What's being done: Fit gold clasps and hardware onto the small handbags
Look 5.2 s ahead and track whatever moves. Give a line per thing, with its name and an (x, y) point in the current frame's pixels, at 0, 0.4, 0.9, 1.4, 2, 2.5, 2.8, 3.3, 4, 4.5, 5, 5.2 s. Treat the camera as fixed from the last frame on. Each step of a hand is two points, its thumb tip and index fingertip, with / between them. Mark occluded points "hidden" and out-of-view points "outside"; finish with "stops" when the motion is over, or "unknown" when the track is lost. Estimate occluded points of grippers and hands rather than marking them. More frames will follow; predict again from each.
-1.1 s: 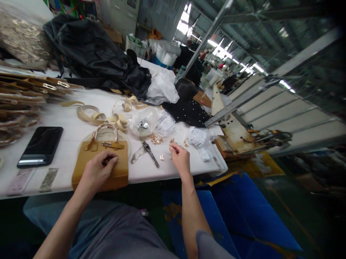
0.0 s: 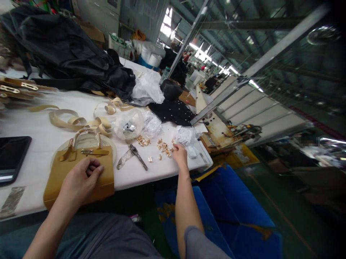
gold twist clasp: hidden hidden hidden hidden hidden hidden hidden (140, 140) (92, 170) (91, 175) (81, 184) (85, 183)
left hand: (105, 166)/(100, 165) (105, 166)/(100, 166) (105, 166)/(99, 165) (105, 166)/(99, 165) (104, 165)/(98, 166) (101, 168)/(101, 169) (102, 166)/(101, 167) (96, 165)/(98, 164) (94, 184)/(94, 166) (88, 188)/(95, 175) (89, 183)/(90, 180) (91, 183)/(95, 174)
right hand: (176, 148)/(172, 144) (173, 148)/(171, 147) (170, 151)/(170, 149) (175, 142)/(175, 139) (146, 148)/(145, 142) (140, 148)/(141, 147) (139, 143)/(137, 140) (139, 140)/(140, 136) (86, 172)/(88, 166) (76, 188)/(86, 169) (94, 181)/(86, 182) (97, 181)/(86, 182)

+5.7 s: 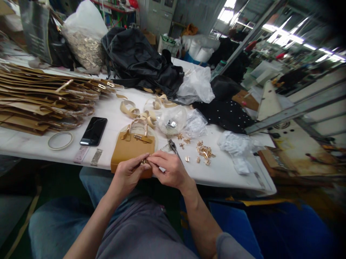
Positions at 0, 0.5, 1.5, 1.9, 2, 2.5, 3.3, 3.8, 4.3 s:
gold twist clasp: (144, 163) (146, 165) (147, 166) (153, 165) (153, 164) (152, 166) (154, 162) (152, 162) (147, 160)
left hand: (148, 165)/(149, 154) (149, 167)/(154, 159) (148, 167)/(152, 166) (155, 167)/(157, 164) (154, 166)/(154, 163) (154, 169)/(153, 163) (155, 165)/(157, 161) (152, 165)/(152, 156) (146, 161)/(151, 158)
right hand: (153, 165)/(145, 161) (154, 167)/(148, 167) (154, 164)/(151, 167) (160, 162)/(158, 167) (161, 163)/(158, 164) (158, 168)/(155, 164) (160, 166)/(156, 164) (155, 163)/(153, 159) (152, 161)/(149, 159)

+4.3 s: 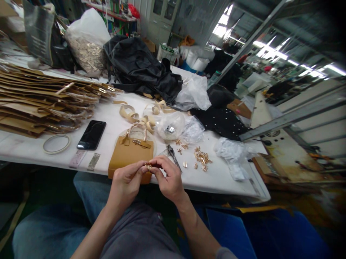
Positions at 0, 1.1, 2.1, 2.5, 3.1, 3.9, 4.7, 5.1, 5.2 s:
gold twist clasp: (148, 166) (147, 166) (147, 164) (145, 165) (145, 168) (140, 170) (135, 158) (141, 152) (146, 149)
left hand: (147, 168)/(151, 164) (146, 167)/(151, 163) (146, 169)/(148, 163) (146, 168)/(147, 166) (141, 168)/(146, 165) (136, 170)/(142, 169) (131, 154)/(129, 148) (130, 150)/(127, 135) (129, 149)/(127, 134)
right hand: (152, 168)/(150, 165) (151, 167)/(148, 165) (149, 166)/(150, 157) (147, 167)/(147, 161) (145, 171)/(145, 163) (141, 170)/(141, 168) (134, 160)/(134, 156) (142, 154)/(140, 151) (146, 151)/(146, 144)

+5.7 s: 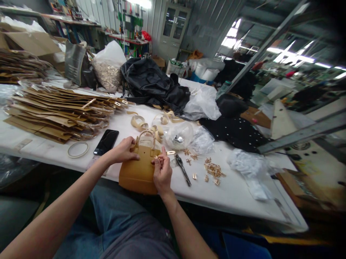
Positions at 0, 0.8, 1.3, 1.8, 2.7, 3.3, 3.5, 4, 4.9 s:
tan handbag panel with handle: (141, 168) (142, 170) (139, 173) (137, 175) stops
gold twist clasp: (158, 158) (144, 155) (149, 155) (146, 157) (142, 159) stops
left hand: (139, 157)/(135, 146) (144, 150)/(142, 148) (141, 153)/(141, 151) (139, 154)/(140, 152) stops
right hand: (157, 159)/(158, 156) (145, 158)/(142, 154) (151, 155)/(149, 150) (149, 159)/(143, 155) (145, 160)/(142, 160) (145, 161)/(143, 161) (145, 161)/(143, 161) (143, 162)/(142, 163) (143, 160)/(143, 164)

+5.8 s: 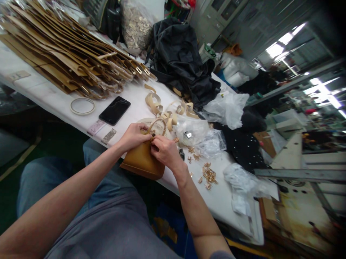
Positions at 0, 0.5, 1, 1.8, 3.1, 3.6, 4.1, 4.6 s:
tan handbag panel with handle: (144, 156) (144, 156) (145, 156) (144, 158) (146, 165) (145, 175) (141, 181) (142, 184)
left hand: (153, 136)/(152, 133) (152, 136)/(152, 133) (152, 136)/(152, 133) (153, 137)/(152, 134) (143, 154)/(145, 157) (139, 168)/(146, 170) (139, 177)/(144, 174) (135, 184)/(143, 180)
right hand: (153, 145)/(153, 149) (155, 145)/(154, 149) (154, 144)/(154, 148) (152, 146)/(149, 148) (151, 164)/(150, 162) (151, 175)/(146, 172) (149, 179)/(144, 176) (148, 189)/(141, 183)

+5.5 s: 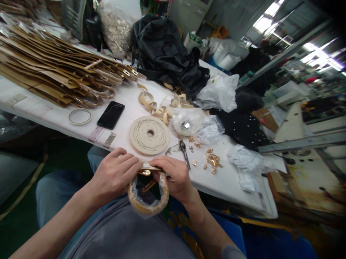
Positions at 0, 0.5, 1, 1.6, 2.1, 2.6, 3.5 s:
tan handbag panel with handle: (146, 170) (145, 171) (139, 162) (134, 168) (174, 227) outside (134, 221)
left hand: (141, 169)/(145, 170) (140, 171)/(145, 167) (131, 153)/(125, 155) (147, 143)/(129, 155) outside unknown
right hand: (153, 170)/(149, 168) (152, 174)/(149, 172) (152, 155)/(152, 159) (112, 179)/(139, 151) (159, 232)/(160, 209) unknown

